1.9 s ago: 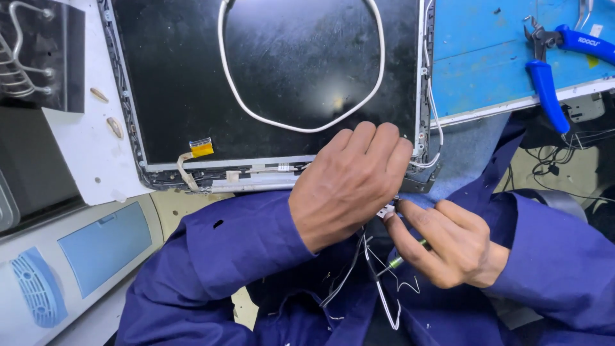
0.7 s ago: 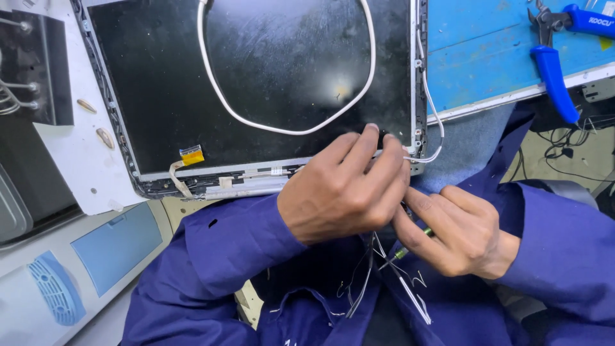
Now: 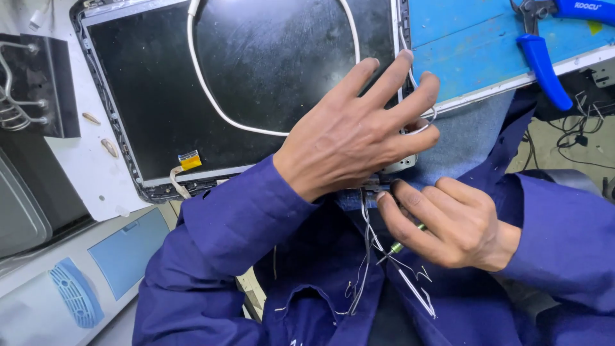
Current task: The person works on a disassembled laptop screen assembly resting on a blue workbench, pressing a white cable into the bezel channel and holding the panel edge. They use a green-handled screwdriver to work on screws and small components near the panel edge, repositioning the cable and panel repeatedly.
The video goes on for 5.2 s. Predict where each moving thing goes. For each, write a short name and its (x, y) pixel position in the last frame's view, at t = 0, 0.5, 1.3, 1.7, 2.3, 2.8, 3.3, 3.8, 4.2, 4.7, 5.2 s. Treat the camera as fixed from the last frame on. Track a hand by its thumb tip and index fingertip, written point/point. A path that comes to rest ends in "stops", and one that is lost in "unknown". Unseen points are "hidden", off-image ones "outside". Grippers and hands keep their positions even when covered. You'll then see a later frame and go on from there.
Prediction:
green-handled precision screwdriver: (407, 239) (409, 240) (407, 242) (407, 242) (401, 241) (411, 230) (405, 240) (414, 246) (421, 246) (415, 245) (415, 237)
perforated metal hinge bracket: (377, 188) (376, 190) (377, 194) hidden hidden hidden hidden (384, 191) stops
thin white and grey antenna wires: (431, 119) (421, 126) (421, 107) (425, 116) (431, 121) (428, 119) (432, 141) (436, 163) (431, 161) (431, 155) (430, 155)
left hand: (410, 118)/(419, 124) (404, 132)/(401, 138) (416, 124)/(398, 139) (410, 124)/(400, 142) (425, 132)/(418, 131) (423, 133)/(417, 133) (421, 135)/(417, 131) (400, 128)/(422, 110) (396, 145)/(413, 117) (400, 129)/(404, 146) (423, 122)/(402, 154)
right hand: (384, 198)/(385, 197) (384, 200)/(386, 199) (386, 203)/(385, 200) (387, 198)/(384, 200) (387, 208)/(391, 207) (402, 197)/(398, 193) (400, 201)/(398, 184) (402, 208)/(404, 189) (416, 213)/(410, 190) (408, 208)/(403, 185) (406, 202)/(403, 186)

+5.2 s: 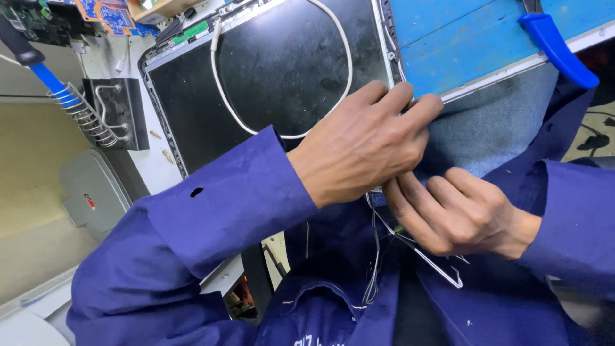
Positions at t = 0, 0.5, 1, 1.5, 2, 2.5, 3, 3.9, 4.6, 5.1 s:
green-handled precision screwdriver: (401, 229) (398, 231) (400, 226) (399, 224) (410, 212) (432, 185) (414, 217) (390, 211) (469, 164) (449, 173)
perforated metal hinge bracket: (375, 186) (374, 185) (370, 184) (369, 188) (360, 178) (350, 171) (359, 175) (353, 172) (351, 163) (353, 164)
thin white and grey antenna wires: (419, 148) (417, 148) (416, 147) (406, 153) (399, 147) (414, 147) (408, 152) stops
left hand: (407, 116)/(391, 148) (404, 124)/(385, 146) (398, 129)/(376, 154) (363, 152)/(357, 162) (334, 171)/(342, 167) (336, 159)/(339, 161) (336, 153)/(342, 158) (331, 151)/(343, 156) (339, 153)/(352, 145) (343, 144)/(352, 149)
right hand: (390, 194)/(391, 180) (391, 198)/(383, 179) (385, 187)/(382, 180) (390, 186)/(379, 173) (395, 195)/(381, 176) (406, 178)/(399, 153) (387, 201)/(374, 177) (369, 185)/(365, 170) (425, 149)/(438, 133) (412, 160)/(412, 135)

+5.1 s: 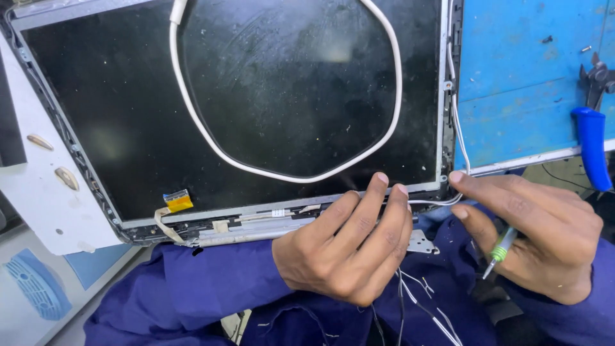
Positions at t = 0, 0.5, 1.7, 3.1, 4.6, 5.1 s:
green-handled precision screwdriver: (506, 240) (485, 236) (482, 237) (473, 238) (451, 308) (448, 305)
perforated metal hinge bracket: (421, 243) (422, 231) (419, 229) (410, 261) (391, 246) (391, 244)
left hand: (408, 213)/(403, 209) (409, 204)/(410, 193) (414, 194)/(402, 203) (371, 241)/(371, 234) (353, 216)/(345, 240) (372, 215)/(382, 220)
right hand: (455, 214)/(454, 181) (442, 215)/(446, 173) (446, 207)/(442, 175) (444, 230)/(432, 179) (419, 267)/(404, 246) (414, 259)/(400, 242)

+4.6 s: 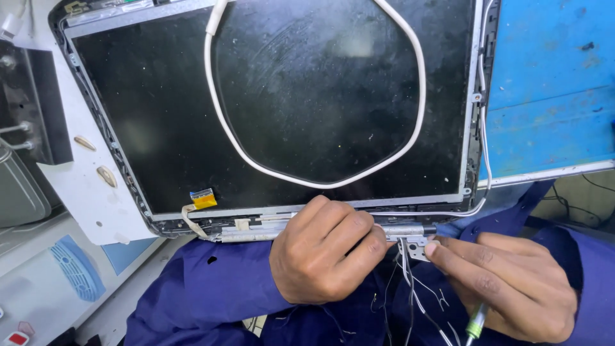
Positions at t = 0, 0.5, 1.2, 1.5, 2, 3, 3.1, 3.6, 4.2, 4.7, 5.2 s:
green-handled precision screwdriver: (480, 315) (477, 312) (484, 309) (483, 307) (524, 276) (558, 252) (549, 245) (538, 236) (538, 238) stops
perforated metal hinge bracket: (419, 248) (418, 245) (429, 250) (428, 251) (438, 250) (436, 257) stops
thin white and grey antenna wires: (474, 212) (474, 212) (474, 212) (474, 212) (474, 212) (484, 226) (483, 227) (480, 226) (472, 223) (474, 219) (466, 223)
left hand: (381, 215)/(370, 239) (401, 215)/(410, 221) (446, 225)/(439, 215) (445, 222)/(440, 212) (447, 216)/(438, 209) (456, 228)/(443, 216) (452, 227)/(441, 213) (444, 222)/(437, 212) (430, 217)/(426, 217) (421, 218)/(434, 208) (427, 206)/(425, 206)
right hand: (446, 271)/(431, 248) (442, 263)/(427, 244) (450, 266)/(434, 245) (445, 261)/(430, 243) (486, 229)/(476, 224) (496, 224)/(479, 170) (495, 239)/(485, 166) (486, 236)/(475, 174) (488, 235)/(470, 179) (492, 231)/(473, 178) (485, 235)/(466, 175)

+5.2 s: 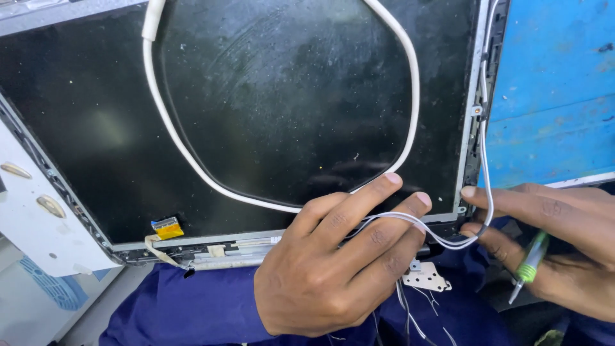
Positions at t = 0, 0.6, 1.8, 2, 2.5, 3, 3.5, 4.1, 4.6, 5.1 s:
green-handled precision screwdriver: (535, 255) (541, 252) outside outside outside outside outside outside outside outside
thin white and grey antenna wires: (461, 245) (461, 245) (454, 241) (456, 237) (458, 239) (462, 240) (462, 239) (466, 239) (468, 237) (475, 230)
tiny dark screw: (606, 47) (606, 47) (606, 47) (606, 47) (606, 47) (606, 47) (606, 47) (613, 46) (572, 148) (542, 220)
left hand: (420, 239)/(417, 233) (417, 239)/(416, 237) (402, 269)/(421, 243) (400, 276)/(422, 248) (404, 276)/(426, 248) (407, 272)/(427, 245) (408, 272)/(427, 244) (410, 270)/(428, 244) (401, 263)/(417, 240) (401, 267)/(415, 242)
right hand: (478, 244)/(458, 181) (478, 243)/(464, 181) outside outside outside outside outside outside unknown

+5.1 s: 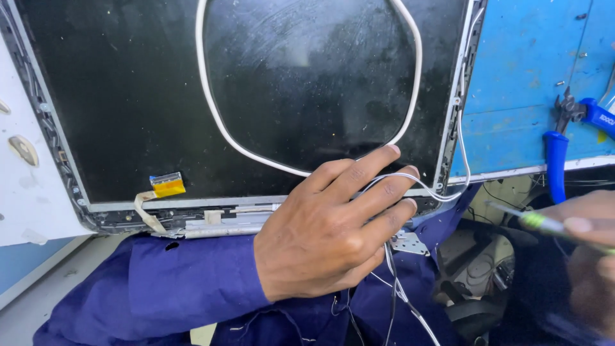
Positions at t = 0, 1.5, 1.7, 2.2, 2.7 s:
green-handled precision screwdriver: (562, 228) (478, 252) (465, 244) (457, 240) (446, 255)
left hand: (389, 234)/(404, 206) (385, 231)/(398, 209) (388, 232)/(396, 209) (386, 233)/(388, 214) (387, 234)/(391, 214)
right hand: (591, 266)/(545, 234) (443, 242)/(448, 216) (435, 237)/(470, 220) (455, 258)/(477, 232) (450, 259)/(455, 254)

